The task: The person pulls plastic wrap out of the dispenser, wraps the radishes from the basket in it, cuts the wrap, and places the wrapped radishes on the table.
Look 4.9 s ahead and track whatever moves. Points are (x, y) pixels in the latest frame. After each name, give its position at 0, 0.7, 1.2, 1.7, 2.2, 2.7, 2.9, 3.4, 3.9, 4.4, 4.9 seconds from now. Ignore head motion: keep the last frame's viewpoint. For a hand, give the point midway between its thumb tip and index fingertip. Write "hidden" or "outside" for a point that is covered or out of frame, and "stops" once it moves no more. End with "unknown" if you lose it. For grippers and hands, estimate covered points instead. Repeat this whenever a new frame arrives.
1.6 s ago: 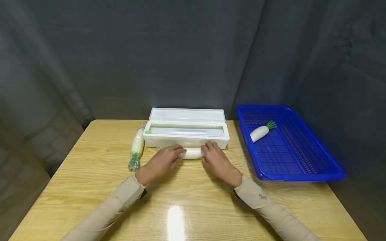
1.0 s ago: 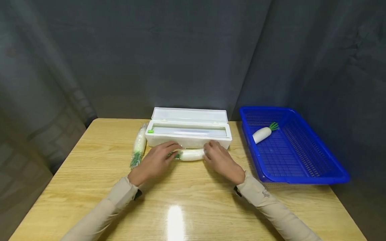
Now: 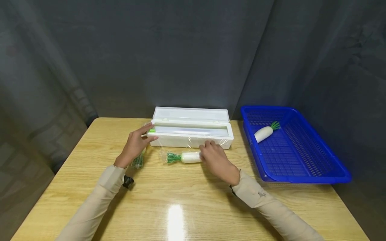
green slide cutter: (152, 131) (152, 131) (153, 131) (152, 130) (161, 131) (168, 131) (173, 132) (183, 133) (192, 133) (195, 133) hidden
right hand: (206, 156) (172, 134) (155, 132) (154, 134) (162, 134) (171, 134) (175, 135) (188, 135) (196, 135) (193, 134) (207, 135)

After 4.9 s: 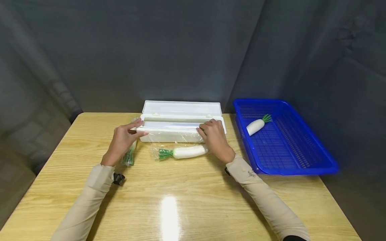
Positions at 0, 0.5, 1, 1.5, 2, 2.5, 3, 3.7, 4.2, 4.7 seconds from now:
white radish with green top: (185, 152) (185, 152) (185, 152) (185, 152) (186, 151) (184, 151) (182, 154) (182, 155) (180, 171) (182, 169)
clear plastic wrap sheet: (182, 143) (182, 143) (182, 143) (182, 143) (182, 145) (181, 143) (179, 145) (174, 146) (176, 160) (184, 161)
left hand: (146, 128) (145, 128) (145, 128) (144, 128) (145, 128) (145, 128) (143, 125) (142, 124) (142, 124) (176, 160)
right hand: (199, 130) (212, 130) (220, 130) (212, 134) (199, 152) (197, 151) (197, 158) (197, 161) (194, 172) (195, 172)

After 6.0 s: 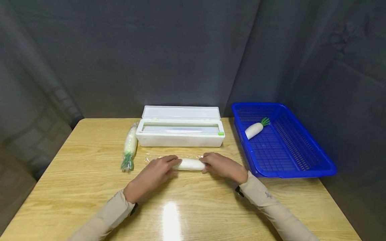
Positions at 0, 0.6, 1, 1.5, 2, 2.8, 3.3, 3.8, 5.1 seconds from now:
white radish with green top: (186, 164) (185, 160) (185, 158) (185, 156) (183, 155) (184, 155) stops
clear plastic wrap sheet: (185, 161) (184, 157) (185, 157) (185, 155) (183, 154) stops
left hand: (179, 167) (177, 160) (177, 158) (173, 155) (159, 154) (171, 155) (172, 153) (171, 152) (176, 158)
right hand: (204, 172) (207, 163) (209, 164) (207, 160) (208, 156) (206, 160) (207, 152) (211, 155) (204, 151)

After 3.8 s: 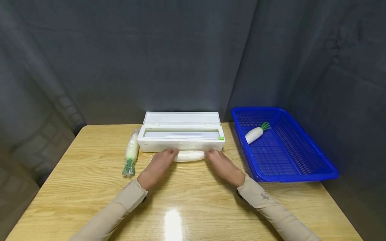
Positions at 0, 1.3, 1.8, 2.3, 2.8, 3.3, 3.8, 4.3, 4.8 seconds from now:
white radish with green top: (186, 156) (185, 156) (186, 156) (189, 158) (189, 159) (179, 155) (154, 142) (129, 136) (118, 142)
clear plastic wrap sheet: (186, 156) (185, 156) (186, 156) (189, 158) (189, 159) (179, 155) (154, 142) (129, 136) (118, 142)
left hand: (173, 156) (177, 162) (180, 160) (187, 163) (186, 162) (175, 160) (152, 146) (127, 140) (118, 148)
right hand: (212, 159) (205, 155) (204, 156) (204, 151) (209, 143) stops

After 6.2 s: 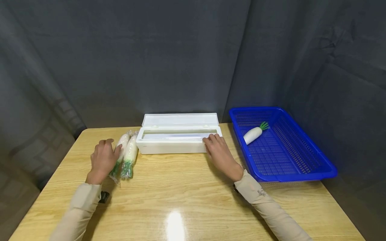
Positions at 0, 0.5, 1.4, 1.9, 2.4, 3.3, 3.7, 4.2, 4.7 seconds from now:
left hand: (117, 144) (154, 137) (160, 139) (160, 135) (159, 134) (158, 132) stops
right hand: (208, 144) (206, 140) (205, 139) (204, 138) (202, 140) (191, 136) (194, 136) (195, 135) (203, 135)

